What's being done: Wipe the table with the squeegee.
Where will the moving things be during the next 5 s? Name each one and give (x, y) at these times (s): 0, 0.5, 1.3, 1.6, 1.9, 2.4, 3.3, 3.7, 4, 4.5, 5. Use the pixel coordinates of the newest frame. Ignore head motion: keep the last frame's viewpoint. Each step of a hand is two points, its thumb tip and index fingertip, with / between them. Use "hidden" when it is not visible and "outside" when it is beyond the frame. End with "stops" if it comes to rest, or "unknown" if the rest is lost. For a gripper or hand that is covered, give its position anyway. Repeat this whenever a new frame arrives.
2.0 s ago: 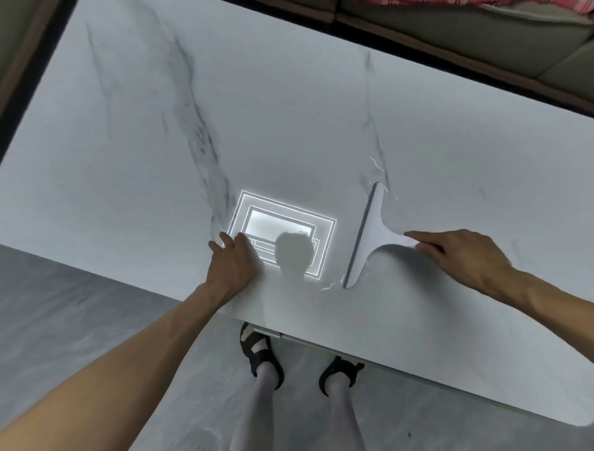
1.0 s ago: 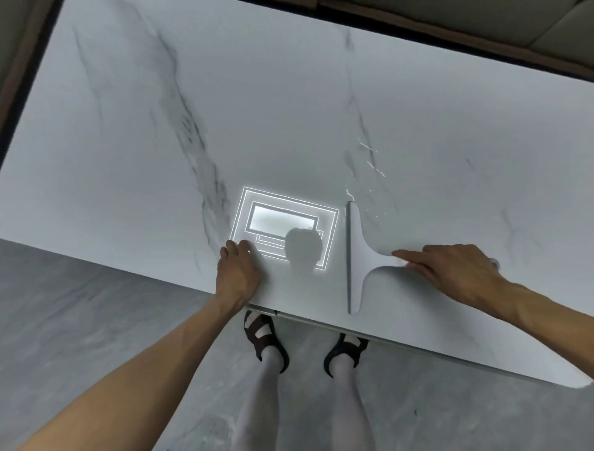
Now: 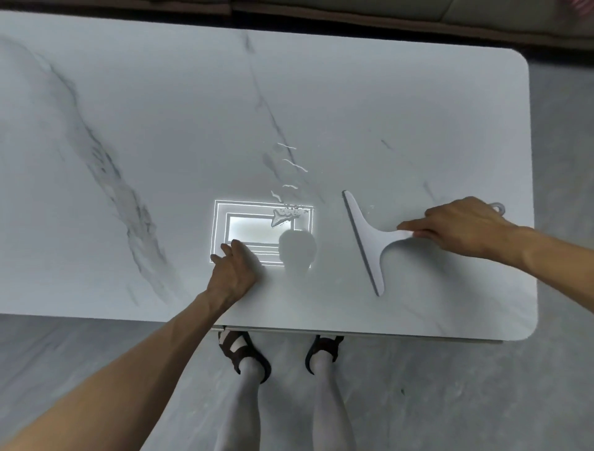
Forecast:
white squeegee: (377, 240) (230, 307) (362, 200) (256, 266) (193, 303) (271, 176) (266, 14) (313, 73) (376, 80) (359, 36) (431, 28)
left hand: (235, 280)/(246, 272) (191, 256)/(183, 239) (236, 228)/(233, 226) (194, 246)/(194, 255) (144, 256)/(153, 266) (200, 222)/(194, 207) (278, 180)/(230, 142) (279, 181)/(230, 142) (281, 177)/(232, 139) (304, 165)/(258, 115) (304, 165)/(261, 116)
right hand: (412, 226)/(393, 222) (262, 288)/(247, 286) (396, 195)/(382, 191) (287, 253)/(272, 249) (223, 279)/(208, 278) (305, 162)/(292, 161) (291, 28)/(281, 26) (359, 84)/(341, 73) (417, 78)/(401, 68) (382, 63)/(376, 52) (449, 43)/(434, 51)

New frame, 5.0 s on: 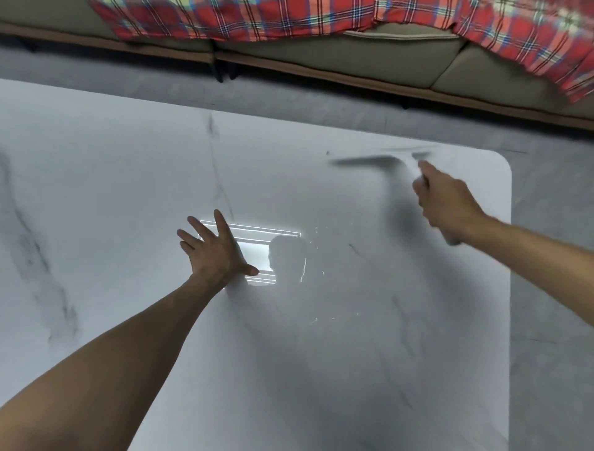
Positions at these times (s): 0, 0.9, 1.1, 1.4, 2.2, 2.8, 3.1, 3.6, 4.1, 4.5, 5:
white squeegee: (401, 156) (386, 151) (328, 140) (267, 205) (416, 163) (446, 177) (425, 191) (387, 294) (324, 322) (229, 377) (396, 344)
left hand: (260, 271)/(215, 213) (276, 293)/(254, 232) (262, 283)/(250, 243) (212, 259)/(214, 259) (284, 306)/(264, 249) (286, 300)/(267, 247) (285, 304)/(266, 248) (259, 327)/(255, 295) (206, 410)/(199, 380) (182, 414)/(181, 382) (246, 408)/(230, 368)
right hand: (419, 178)/(403, 180) (391, 173)/(385, 164) (325, 173)/(327, 151) (304, 231)/(289, 208) (424, 187)/(419, 172) (458, 196)/(448, 184) (429, 225)/(424, 214) (407, 337)/(401, 304) (349, 360)/(339, 337) (277, 381)/(265, 363) (446, 376)/(427, 357)

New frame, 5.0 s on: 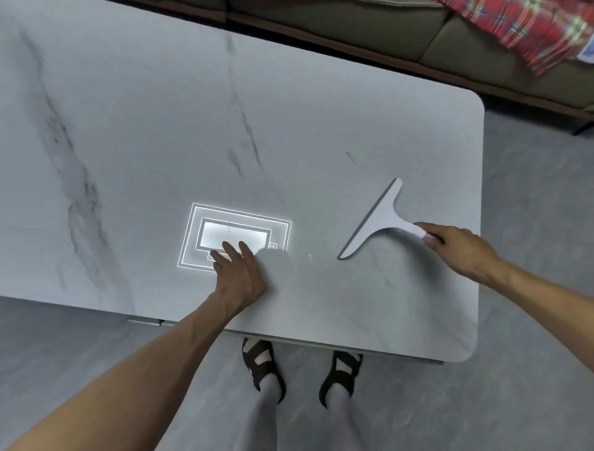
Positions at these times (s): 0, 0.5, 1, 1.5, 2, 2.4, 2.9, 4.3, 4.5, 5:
white squeegee: (385, 217) (236, 263) (247, 241) (388, 235) (279, 294) (326, 300) (333, 315) (436, 306) (401, 321) (401, 318)
left hand: (252, 274)/(238, 246) (180, 276)/(173, 262) (190, 284)/(195, 267) (264, 283)/(258, 261) (227, 298)/(223, 276) (255, 310)/(253, 278) (305, 299)/(284, 279) (335, 308)/(317, 285) (335, 310)/(319, 286) (348, 306)/(321, 285)
right hand: (426, 233)/(411, 225) (270, 261)/(256, 251) (286, 241)/(273, 235) (433, 247)/(416, 238) (318, 294)/(305, 281) (366, 299)/(351, 288) (371, 308)/(354, 298) (477, 303)/(457, 292) (439, 313)/(419, 303) (438, 308)/(419, 300)

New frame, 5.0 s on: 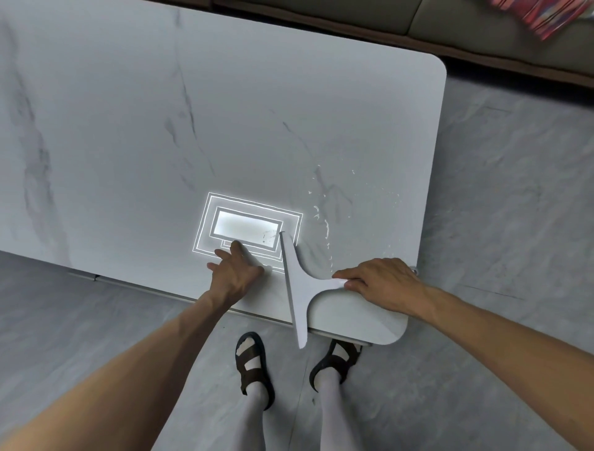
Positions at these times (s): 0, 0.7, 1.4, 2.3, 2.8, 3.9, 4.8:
white squeegee: (306, 286) (283, 279) (365, 217) (380, 163) (398, 62) (416, 153) (382, 165)
left hand: (258, 271)/(239, 251) (211, 260)/(204, 252) (285, 255)/(248, 212) (292, 224)/(265, 182) (316, 200)/(299, 136) (318, 199)/(299, 136) (308, 241)/(282, 182)
right hand: (344, 278)/(331, 271) (315, 274)/(301, 266) (408, 218)/(395, 210) (413, 170)/(402, 157) (412, 83)/(406, 71) (421, 183)/(420, 172) (402, 194)/(393, 168)

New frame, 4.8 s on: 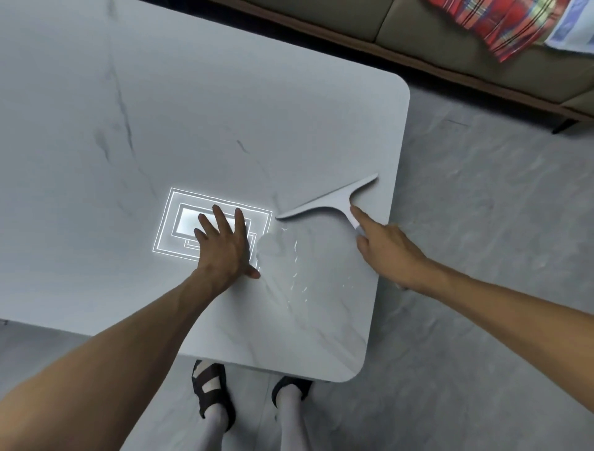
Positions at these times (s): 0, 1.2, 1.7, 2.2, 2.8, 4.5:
white squeegee: (340, 200) (366, 220) (349, 224) (235, 343) (302, 336) (318, 368)
left hand: (263, 276)/(235, 209) (274, 278)/(259, 220) (255, 260)/(256, 224) (196, 341)/(200, 306) (194, 363)/(198, 341) (263, 353)/(248, 318)
right hand: (360, 234)/(352, 203) (411, 228)/(397, 221) (390, 230)/(375, 223) (274, 341)/(263, 325) (345, 340)/(333, 324) (363, 358)/(348, 345)

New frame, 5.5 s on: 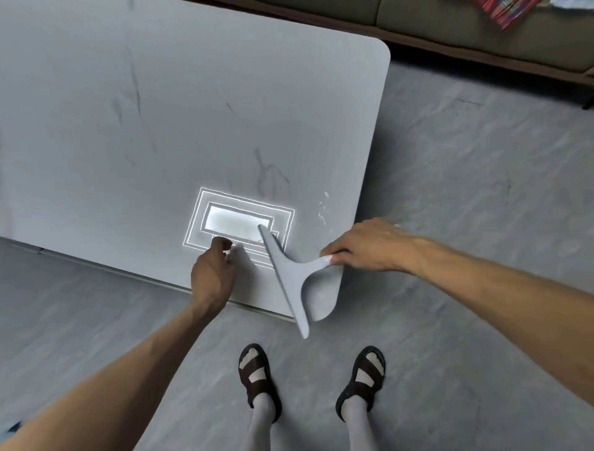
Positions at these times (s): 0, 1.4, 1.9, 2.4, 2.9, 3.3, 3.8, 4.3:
white squeegee: (294, 273) (369, 133) (375, 127) (288, 158) (392, 188) (364, 132) (381, 235) (277, 275)
left hand: (234, 248)/(229, 246) (301, 263)/(270, 206) (282, 261)/(247, 207) (270, 265)/(231, 217) (281, 271)/(245, 219) (294, 275)/(257, 224) (291, 278)/(258, 225) (239, 266)/(228, 240)
right hand: (325, 258)/(312, 254) (383, 157)/(373, 158) (387, 132)/(378, 150) (316, 176)/(303, 163) (430, 190)/(417, 182) (373, 146)/(361, 159) (416, 243)/(407, 241) (304, 262)/(295, 260)

